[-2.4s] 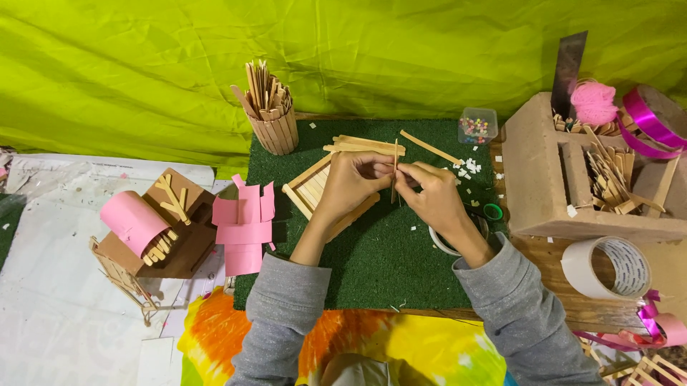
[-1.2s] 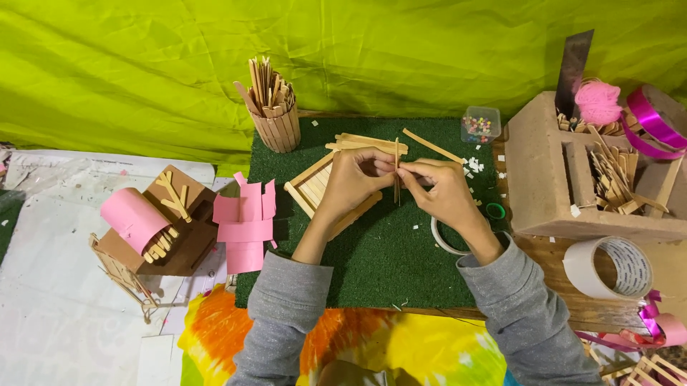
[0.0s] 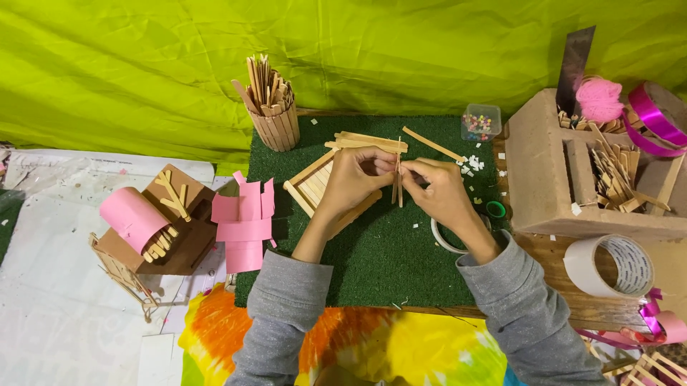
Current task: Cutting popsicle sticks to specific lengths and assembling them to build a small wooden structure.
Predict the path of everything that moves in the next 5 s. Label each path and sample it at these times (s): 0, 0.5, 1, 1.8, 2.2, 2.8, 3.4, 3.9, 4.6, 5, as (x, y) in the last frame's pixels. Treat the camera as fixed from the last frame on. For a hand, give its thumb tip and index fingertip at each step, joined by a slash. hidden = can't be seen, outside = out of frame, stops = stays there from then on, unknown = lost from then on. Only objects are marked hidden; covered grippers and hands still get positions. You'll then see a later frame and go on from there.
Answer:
wooden popsicle stick: (400, 174) (402, 172) (403, 170) (402, 173) (405, 170) (426, 150) (419, 156) (401, 164) (394, 252) (389, 256)
wooden popsicle stick: (395, 174) (395, 170) (397, 168) (395, 172) (397, 172) (405, 166) (389, 155) stops
left hand: (400, 176)/(399, 159) (398, 177)/(398, 157) (393, 174)/(398, 155) (390, 151)/(394, 158) (391, 150)/(395, 157) (402, 158)/(401, 165) (383, 152)/(372, 142) (394, 163)/(395, 152) (366, 252)/(366, 249) (360, 254)/(357, 251)
right hand: (402, 170)/(395, 171) (410, 170)/(396, 169) (408, 162)/(394, 162) (398, 170)/(393, 167) (402, 165)/(396, 161) (426, 150)/(418, 150) (417, 155)/(413, 148) (407, 164)/(409, 163) (418, 254)/(408, 252) (412, 257)/(407, 256)

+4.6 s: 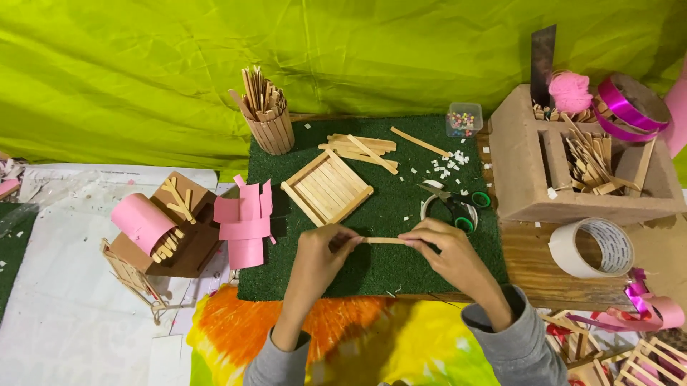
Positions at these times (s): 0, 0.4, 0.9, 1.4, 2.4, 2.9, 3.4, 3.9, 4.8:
green and black scissors: (455, 200) (455, 200) (453, 202) (461, 198) (443, 243) (452, 213) stops
thin white tape roll: (449, 217) (449, 217) (449, 217) (449, 217) (443, 208) (421, 206) (420, 206) (421, 210) (426, 201)
left hand: (358, 242)/(359, 239) (353, 244)/(351, 242) (392, 227)/(393, 219) (414, 187)/(418, 180) (422, 203)/(424, 197) (431, 210)/(433, 177) (411, 184)/(426, 155) (413, 172)/(416, 123) (427, 196)/(428, 172)
right hand: (408, 242)/(399, 242) (403, 246)/(398, 245) (463, 227)/(468, 198) (471, 225)/(479, 191) (453, 248)/(460, 233) (421, 232)/(449, 216) (421, 232)/(450, 216) (423, 237)/(451, 222) (425, 228)/(458, 216)

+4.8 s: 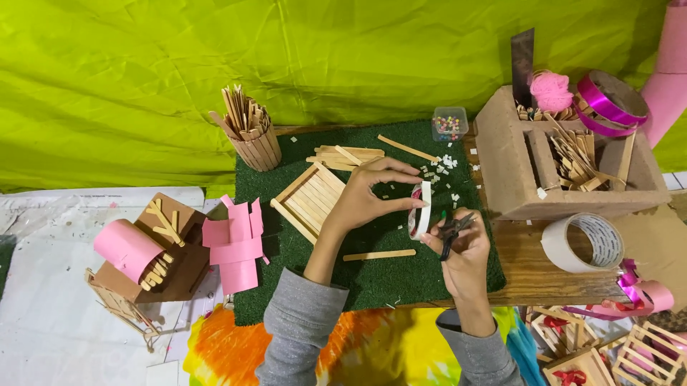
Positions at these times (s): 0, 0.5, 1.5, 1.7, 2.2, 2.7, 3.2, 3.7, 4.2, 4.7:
green and black scissors: (450, 231) (444, 225) (453, 213) (454, 213) (459, 210) (471, 178) (427, 234) (434, 162) (421, 145) (421, 148)
thin white tape roll: (420, 210) (409, 215) (409, 218) (409, 219) (410, 221) (411, 224) (430, 215) (455, 231) stops
small white tape piece: hidden hidden hidden hidden hidden (425, 165) (405, 151) (394, 156) (391, 153) (396, 156)
left hand: (420, 206)/(421, 182) (419, 220)/(418, 184) (416, 221)/(423, 194) (416, 222)/(423, 195) (418, 226)/(424, 196) (422, 228)/(420, 162) (407, 179)/(402, 145) (362, 146)/(392, 151) (370, 147)/(393, 151) (400, 165)/(397, 157)
right hand: (421, 237)/(453, 222) (412, 238)/(438, 220) (465, 234)/(471, 216) (469, 232)/(473, 215) (473, 232)/(483, 211) (483, 217)/(502, 176) (430, 252)/(442, 226) (451, 188)/(450, 147) (404, 158)/(425, 130) (404, 161)/(425, 135)

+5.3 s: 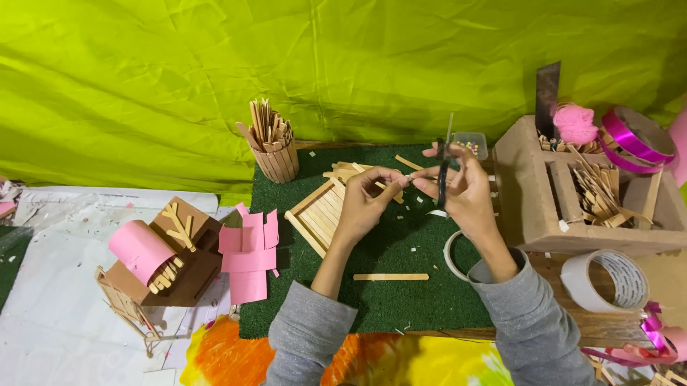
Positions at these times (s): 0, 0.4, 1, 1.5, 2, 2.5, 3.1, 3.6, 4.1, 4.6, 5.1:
green and black scissors: (444, 166) (409, 183) (394, 188) (396, 189) (396, 187) (396, 187) (417, 179) (418, 183) (422, 187) (434, 201) (440, 203)
small white tape piece: (408, 178) (379, 156) (388, 162) (391, 164) (389, 164) (385, 166) (377, 144) (390, 155) (394, 154) (367, 135) (387, 146)
small white tape piece: hidden hidden hidden hidden hidden hidden (398, 174) (400, 187) (400, 188) (402, 167) (410, 182)
left hand: (407, 183)/(407, 179) (375, 160)/(378, 158) (387, 168)/(386, 164) (391, 169)/(391, 167) (388, 169)/(389, 167) (385, 168)/(387, 168) (384, 164)/(377, 146) (392, 189)/(388, 157) (394, 191)/(392, 158) (370, 155)/(368, 135) (375, 161)/(385, 149)
right hand: (417, 185)/(436, 146) (395, 212)/(399, 188) (394, 219)/(395, 202) (395, 218)/(396, 203) (396, 215)/(398, 208) (395, 216)/(399, 209) (440, 198)/(441, 175) (439, 200)/(439, 176) (439, 205)/(441, 179) (459, 229)/(463, 200) (458, 215)/(454, 197)

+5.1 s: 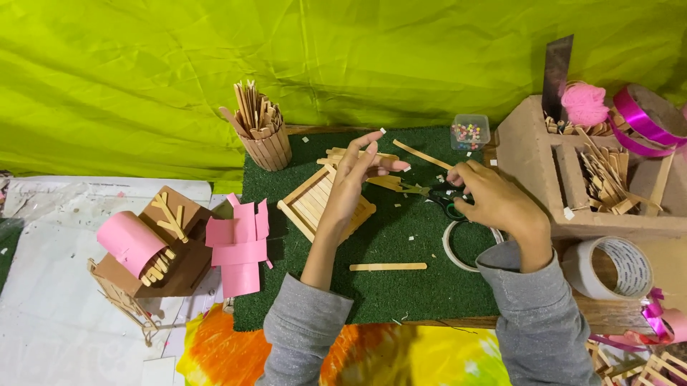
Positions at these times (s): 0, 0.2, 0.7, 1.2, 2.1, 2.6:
green and black scissors: (438, 194) (437, 195) (444, 214) (467, 242) stops
small white tape piece: (382, 131) (377, 134) (382, 140) (389, 141) (392, 137) (356, 115)
small white tape piece: (407, 168) (398, 164) (396, 165) (408, 172) (411, 170) (391, 236)
left hand: (369, 147)/(380, 133) (369, 146)/(377, 136) (384, 154)/(383, 142) (380, 150)/(392, 144) (372, 148)/(390, 136) (351, 139)/(354, 117)
right hand: (457, 201)/(453, 182) (458, 205)/(453, 178) (469, 238)/(473, 205) (479, 247)/(495, 220) (418, 170)/(418, 166) (400, 243)/(394, 240)

